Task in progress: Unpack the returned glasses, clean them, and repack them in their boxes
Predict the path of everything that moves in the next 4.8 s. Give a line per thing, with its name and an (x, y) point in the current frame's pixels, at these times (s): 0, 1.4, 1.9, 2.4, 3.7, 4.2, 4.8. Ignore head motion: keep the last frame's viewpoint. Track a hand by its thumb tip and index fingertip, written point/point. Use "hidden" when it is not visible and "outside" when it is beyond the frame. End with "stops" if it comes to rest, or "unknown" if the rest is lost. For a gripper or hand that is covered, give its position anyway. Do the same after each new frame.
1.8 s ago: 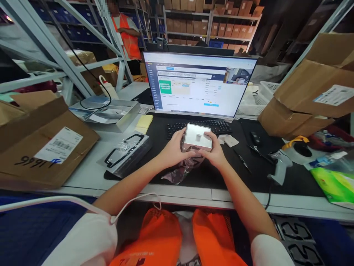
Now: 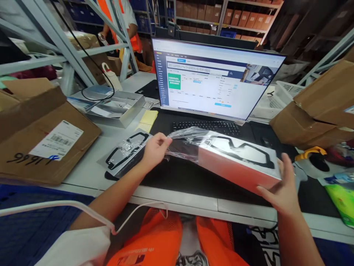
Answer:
silver glasses box sleeve: (239, 163) hidden (228, 161) (203, 147) (193, 150) (191, 147) (177, 149)
clear plastic wrap: (185, 144) outside hidden hidden hidden hidden hidden
left hand: (175, 140)/(169, 146) outside unknown

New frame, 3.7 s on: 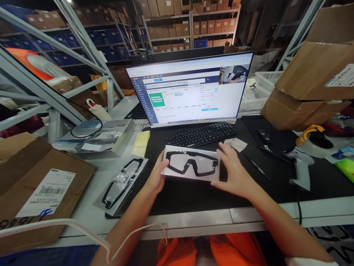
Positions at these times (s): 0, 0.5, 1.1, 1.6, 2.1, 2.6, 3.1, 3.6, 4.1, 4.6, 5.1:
silver glasses box sleeve: (191, 163) (188, 161) (175, 167) (173, 174) (161, 179) (137, 179) (145, 171) (151, 165) (150, 168) (150, 168) (139, 164)
silver inner box tray: hidden hidden hidden hidden (208, 185) (208, 179) (213, 161) (211, 163) (210, 162) (211, 162) (213, 163)
black glasses case: hidden hidden hidden hidden hidden (207, 176) (214, 156) (212, 157) (211, 156) (212, 157) (214, 157)
silver glasses box with crinkled film: (121, 185) (121, 185) (121, 185) (121, 185) (121, 185) (121, 185) (121, 185) (121, 185) (119, 188) (114, 189) (112, 194)
left hand: (168, 158)/(167, 149) (157, 185)/(165, 149) (129, 173)/(136, 149) (126, 191)/(134, 155) (101, 208)/(117, 159) (48, 219)/(75, 165) unknown
right hand: (214, 177)/(216, 149) (211, 189)/(215, 150) (204, 190)/(202, 158) (205, 198)/(202, 161) (202, 202)/(200, 164) (208, 195)/(204, 162) (220, 171)/(217, 152) (219, 171)/(216, 154) (219, 169)/(217, 156) (219, 169)/(217, 156) (223, 172)/(227, 146)

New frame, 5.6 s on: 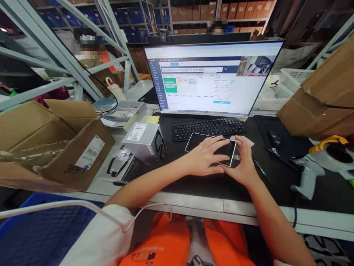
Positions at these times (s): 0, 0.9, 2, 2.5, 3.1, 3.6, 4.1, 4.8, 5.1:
silver inner box tray: (211, 152) (218, 148) (207, 147) (206, 149) (202, 148) (205, 149) (192, 142) (188, 131) (193, 132)
black glasses case: (210, 148) (193, 134) (201, 179) (203, 181) (205, 183) (206, 182) (198, 175) stops
left hand: (222, 172)/(226, 160) (205, 149)/(184, 117) (211, 188)/(213, 170) (212, 189)/(217, 164) (213, 189)/(217, 165) (212, 189)/(217, 167) (200, 187)/(208, 165) (198, 183)/(202, 164) (197, 184)/(200, 161)
right hand: (219, 164)/(241, 138) (221, 160)/(228, 137) (229, 155)/(225, 143) (209, 148)/(201, 144) (219, 153)/(216, 150) (228, 153)/(229, 155) (210, 141)/(209, 144) (209, 133)/(206, 135) (211, 132)/(210, 134)

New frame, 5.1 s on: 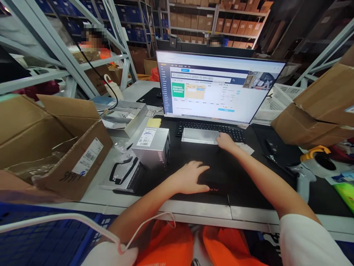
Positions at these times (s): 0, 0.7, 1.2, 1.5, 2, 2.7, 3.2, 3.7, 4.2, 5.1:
black glasses case: (206, 181) (213, 166) (210, 165) (212, 167) (204, 166) (203, 170) (201, 173) (205, 170) (210, 172) (207, 181)
grey pouch with blue drawstring: hidden hidden hidden hidden hidden hidden hidden hidden (207, 168) (206, 176)
left hand: (209, 190)/(209, 167) (207, 181)/(207, 155) (203, 178)/(202, 152) (205, 181)/(205, 154) (189, 172)/(192, 172) (201, 159)/(194, 169) (203, 172)/(198, 174) (191, 172)/(187, 176) (204, 176)/(197, 182) (208, 188)/(200, 170)
right hand: (217, 138)/(215, 139) (226, 175)/(220, 168) (229, 172)/(228, 167) (226, 163)/(220, 158) (208, 179)/(207, 153) (206, 178)/(203, 158) (202, 168)/(202, 169) (219, 160)/(223, 168) (226, 163)/(230, 171) (216, 176)/(217, 174)

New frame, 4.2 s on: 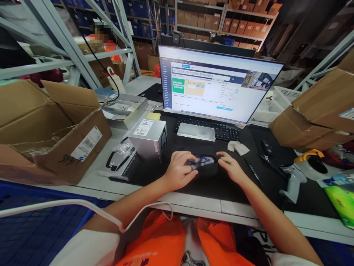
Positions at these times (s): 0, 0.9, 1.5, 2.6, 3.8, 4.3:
black glasses case: (202, 166) (199, 174) (198, 174) (206, 167) (203, 130) (197, 130)
grey pouch with blue drawstring: (200, 161) (199, 170) (199, 165) (238, 150) (239, 146) (240, 146)
left hand: (196, 168)/(189, 174) (200, 181)/(194, 163) (197, 172)/(193, 161) (197, 188)/(197, 175) (202, 138)/(198, 124) (210, 143)/(216, 135)
right hand: (218, 158)/(222, 166) (208, 170)/(210, 168) (215, 171)/(213, 172) (249, 149)/(248, 154) (252, 146)/(250, 153) (253, 146)/(250, 153)

